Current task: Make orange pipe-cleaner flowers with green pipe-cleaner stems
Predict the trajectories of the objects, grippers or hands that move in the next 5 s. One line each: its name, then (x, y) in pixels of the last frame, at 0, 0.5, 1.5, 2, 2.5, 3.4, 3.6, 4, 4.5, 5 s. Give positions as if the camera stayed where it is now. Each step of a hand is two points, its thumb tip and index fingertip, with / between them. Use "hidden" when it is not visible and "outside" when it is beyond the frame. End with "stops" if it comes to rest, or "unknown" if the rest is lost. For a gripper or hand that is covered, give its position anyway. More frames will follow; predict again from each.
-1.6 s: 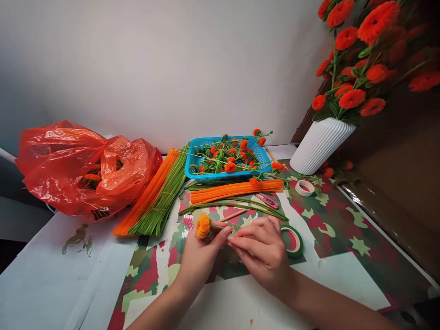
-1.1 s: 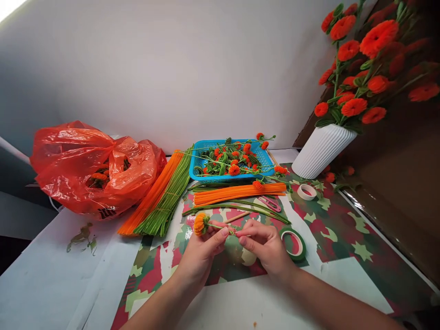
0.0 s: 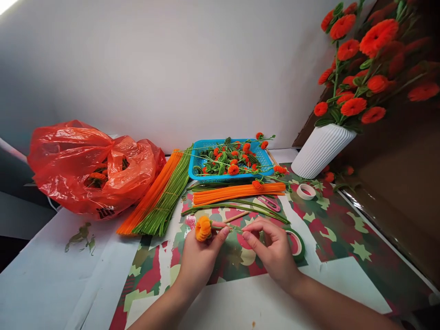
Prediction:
orange pipe-cleaner flower with green stem: (203, 229) (205, 225) (206, 225) (210, 227) (206, 225) (209, 228) (206, 225) (208, 237) (208, 228) (209, 229)
left hand: (230, 227)/(226, 229) (235, 232)/(229, 235) (233, 230)/(228, 232) (238, 235)/(233, 239) (235, 229)/(228, 232) (235, 231)/(229, 234) (233, 229)/(227, 234) (235, 235)/(231, 240) (237, 231)/(231, 238) (235, 236)/(232, 243)
right hand: (244, 231)/(243, 236) (238, 235)/(235, 240) (235, 238)/(234, 242) (236, 232)/(237, 240) (231, 247)/(229, 246) (237, 242)/(233, 243) (235, 252)/(231, 254) (240, 236)/(236, 231) (241, 248)/(232, 247) (237, 254)/(234, 253)

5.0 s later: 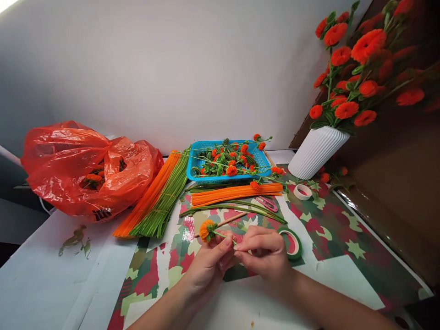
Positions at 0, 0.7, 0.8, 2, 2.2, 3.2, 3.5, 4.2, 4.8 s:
orange pipe-cleaner flower with green stem: (208, 230) (204, 248) (203, 250) (209, 275) (212, 286) (213, 237) (220, 233) (230, 246) (226, 249)
left hand: (233, 236)/(231, 243) (235, 240)/(231, 247) (236, 241)/(232, 247) (244, 267)/(241, 269) (242, 273)/(243, 279) (239, 241)/(228, 255) (236, 237)/(233, 242) (237, 280)/(232, 213) (241, 268)/(240, 240)
right hand: (235, 254)/(233, 254) (238, 242)/(238, 235) (241, 238)/(238, 240) (236, 237)/(249, 288) (237, 253)/(264, 291) (238, 244)/(249, 263) (238, 231)/(243, 252) (240, 239)/(250, 254) (236, 245)/(247, 259)

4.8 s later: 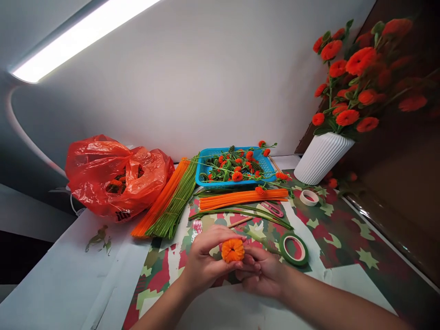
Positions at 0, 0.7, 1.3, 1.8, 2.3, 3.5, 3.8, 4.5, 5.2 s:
orange pipe-cleaner flower with green stem: (232, 250) (237, 245) (234, 231) (238, 228) (236, 232) (240, 236) (242, 236) (241, 235) (249, 248)
left hand: (245, 268)/(245, 241) (236, 246)/(238, 239) (233, 238)/(234, 224) (234, 236)/(237, 222) (239, 234)/(237, 233) (235, 226)/(240, 235) (237, 230)/(242, 233) (239, 233)/(244, 238) (244, 235)/(245, 252)
right hand: (242, 247)/(252, 262) (250, 231)/(262, 251) (243, 241)/(241, 235) (242, 234)/(242, 230) (240, 243)/(241, 220) (238, 245)/(239, 221) (236, 247)/(236, 223) (238, 245)/(233, 225) (231, 270)/(230, 225)

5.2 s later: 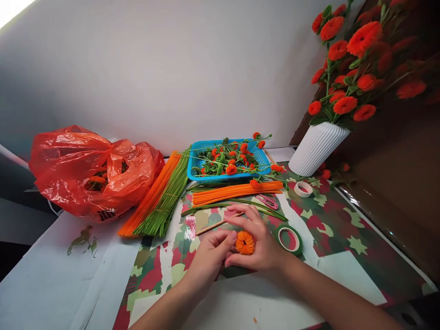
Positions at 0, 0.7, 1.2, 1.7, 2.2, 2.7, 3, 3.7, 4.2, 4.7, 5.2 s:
orange pipe-cleaner flower with green stem: (244, 243) (259, 239) (259, 237) (244, 233) (236, 232) (236, 233) (236, 231) (234, 228) (218, 214) (215, 217) hidden
left hand: (239, 231)/(240, 246) (229, 230)/(236, 231) (230, 230)/(236, 234) (240, 236)/(247, 230) (237, 235)/(234, 231) (239, 235)/(233, 238) (234, 231)/(233, 235) (233, 229)/(233, 233) (206, 211)/(215, 212) (215, 216)/(212, 214) unknown
right hand: (225, 266)/(224, 220) (233, 244)/(249, 247) (236, 234)/(241, 247) (232, 247)/(235, 229) (236, 237)/(236, 226) (239, 237)/(234, 230) (237, 236)/(234, 228) (240, 235)/(232, 225) (240, 232)/(246, 205) (241, 227)/(237, 209) (236, 228)/(229, 229)

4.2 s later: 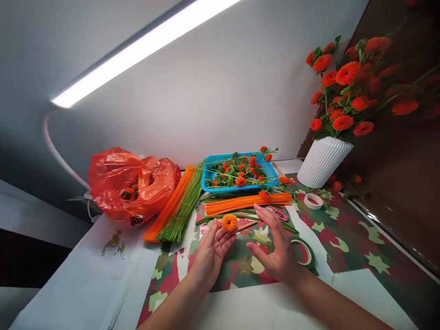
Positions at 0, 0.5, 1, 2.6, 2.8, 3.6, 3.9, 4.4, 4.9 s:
green sprig with red-orange blossoms: (273, 187) (273, 187) (273, 187) (273, 187) (273, 187) (273, 187) (273, 187) (273, 187) (267, 173)
left hand: (218, 219)/(227, 221) (226, 224)/(224, 222) unknown
right hand: (250, 240)/(255, 214) (250, 236)/(246, 218) (246, 237)/(240, 237) (249, 243)/(245, 239) (251, 237)/(246, 237) (268, 217)/(264, 216) (266, 218)/(263, 218) (273, 203)/(268, 197) (260, 172)/(262, 174)

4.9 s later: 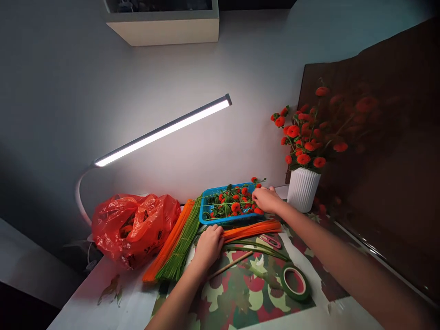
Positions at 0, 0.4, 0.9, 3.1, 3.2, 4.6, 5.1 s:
pair of orange pipe cleaners: hidden hidden (238, 201) (234, 228) (235, 228) (246, 266) (232, 239)
green sprig with red-orange blossoms: (257, 202) (252, 192) (248, 193) stops
left hand: (222, 237)/(224, 239) (222, 229)/(222, 237) (232, 230)/(232, 242) (233, 233)/(233, 236) (235, 234)/(234, 238) (244, 262)/(240, 277) (229, 235)/(222, 254)
right hand: (252, 201)/(254, 203) (249, 189)/(247, 189) (240, 200)/(242, 193) unknown

